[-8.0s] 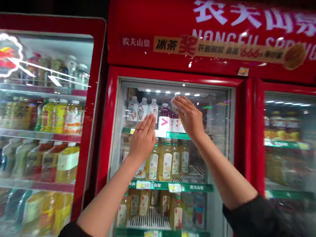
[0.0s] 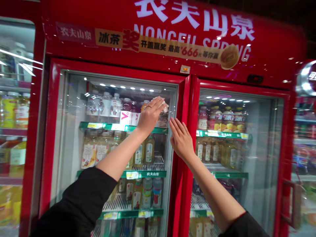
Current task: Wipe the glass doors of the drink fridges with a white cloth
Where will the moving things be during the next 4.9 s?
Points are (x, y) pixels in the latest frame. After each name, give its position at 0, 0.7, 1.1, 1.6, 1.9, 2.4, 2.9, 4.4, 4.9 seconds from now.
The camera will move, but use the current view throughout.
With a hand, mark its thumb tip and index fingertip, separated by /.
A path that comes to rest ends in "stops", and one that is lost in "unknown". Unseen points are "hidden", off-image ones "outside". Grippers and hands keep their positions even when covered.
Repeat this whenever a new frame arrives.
white cloth: (162, 105) (152, 107) (149, 103) (142, 106) (148, 117) (140, 108) (131, 104) (110, 108) (104, 106)
left hand: (157, 111)/(167, 104) (146, 114)/(158, 108) (141, 108)/(155, 100) (141, 109)/(147, 106) (144, 122)/(153, 119) (135, 113)/(146, 109) (126, 110)/(137, 104) (105, 113)/(115, 110) (99, 112)/(110, 108)
right hand: (174, 134)/(167, 119) (156, 133)/(155, 119) (154, 133)/(156, 119) (154, 133)/(157, 118) (154, 133)/(157, 120) (142, 128)/(144, 112) (136, 130)/(138, 116) (115, 126)/(113, 110) (113, 125)/(113, 108)

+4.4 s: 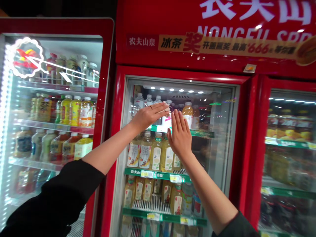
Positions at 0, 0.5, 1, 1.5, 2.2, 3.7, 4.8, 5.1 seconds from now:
white cloth: (165, 110) (160, 107) (158, 105) (135, 102) (130, 101) (130, 107) (134, 108) (147, 111)
left hand: (159, 114)/(170, 112) (154, 113)/(167, 110) (151, 111)/(163, 107) (130, 109)/(141, 100) (124, 107)/(136, 102) (123, 113)/(134, 108) (129, 116)/(138, 106) (137, 117)/(150, 110)
right hand: (169, 128)/(173, 111) (165, 126)/(169, 110) (157, 124)/(160, 107) (150, 123)/(153, 106) (135, 120)/(141, 106) (141, 129)/(137, 114) (155, 131)/(148, 118) (155, 131)/(151, 117)

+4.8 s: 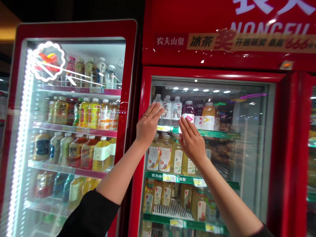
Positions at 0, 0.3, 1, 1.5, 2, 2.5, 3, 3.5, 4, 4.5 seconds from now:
white cloth: (160, 110) (173, 113) (172, 110) (184, 115) (190, 117) (198, 121) (198, 120) (204, 118) (221, 123) (222, 124)
left hand: (154, 118)/(165, 107) (163, 119)/(177, 111) (165, 117)/(178, 108) (173, 122)/(190, 111) (180, 124)/(195, 115) (188, 129)/(205, 118) (189, 128)/(205, 116) (194, 128)/(213, 114) (207, 132)/(231, 117) (211, 135)/(232, 121)
right hand: (181, 133)/(180, 120) (181, 133)/(177, 118) (187, 133)/(192, 118) (199, 137)/(199, 122) (198, 138)/(198, 122) (202, 141)/(204, 126) (204, 141)/(206, 124) (208, 144)/(203, 128) (219, 146)/(231, 131) (219, 143)/(220, 128)

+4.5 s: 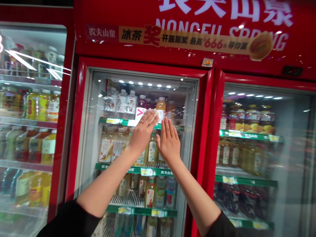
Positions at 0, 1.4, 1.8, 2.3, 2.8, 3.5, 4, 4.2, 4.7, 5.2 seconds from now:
white cloth: (155, 116) (166, 109) (175, 104) (190, 110) (191, 112) (192, 118) (189, 118) (181, 118) (184, 118) (176, 116)
left hand: (147, 126)/(161, 113) (158, 119)/(173, 105) (169, 114)/(185, 102) (183, 117)/(199, 109) (186, 119)/(197, 113) (185, 123)/(197, 118) (181, 124)/(196, 118) (174, 124)/(190, 114) (179, 121)/(183, 102) (164, 125)/(171, 107)
right hand: (158, 134)/(161, 121) (191, 133)/(194, 116) (196, 135)/(201, 117) (196, 138)/(206, 121) (198, 139)/(206, 123) (198, 141)/(204, 123) (196, 141)/(202, 123) (197, 141)/(203, 123) (190, 134)/(183, 120) (177, 120)/(175, 114)

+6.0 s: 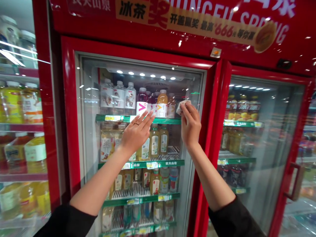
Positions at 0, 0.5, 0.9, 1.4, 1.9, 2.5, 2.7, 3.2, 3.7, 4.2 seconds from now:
white cloth: (183, 107) (176, 107) (169, 111) (158, 110) (149, 104) (129, 107) (136, 116) (113, 110) (108, 103) (105, 99)
left hand: (148, 127)/(156, 114) (132, 129)/(143, 116) (116, 131)/(125, 123) (114, 131)/(123, 122) (113, 132)/(124, 122) (103, 133)/(116, 125) (98, 133)/(111, 126) (94, 135)/(110, 126) (93, 135)/(107, 127) (82, 133)/(96, 123)
right hand: (183, 114)/(179, 104) (177, 115)/(172, 103) (170, 121)/(163, 110) (161, 120)/(153, 109) (153, 116)/(143, 105) (131, 118)/(123, 107) (136, 124)/(128, 115) (118, 121)/(104, 111) (112, 113)/(100, 105) (112, 110)/(98, 101)

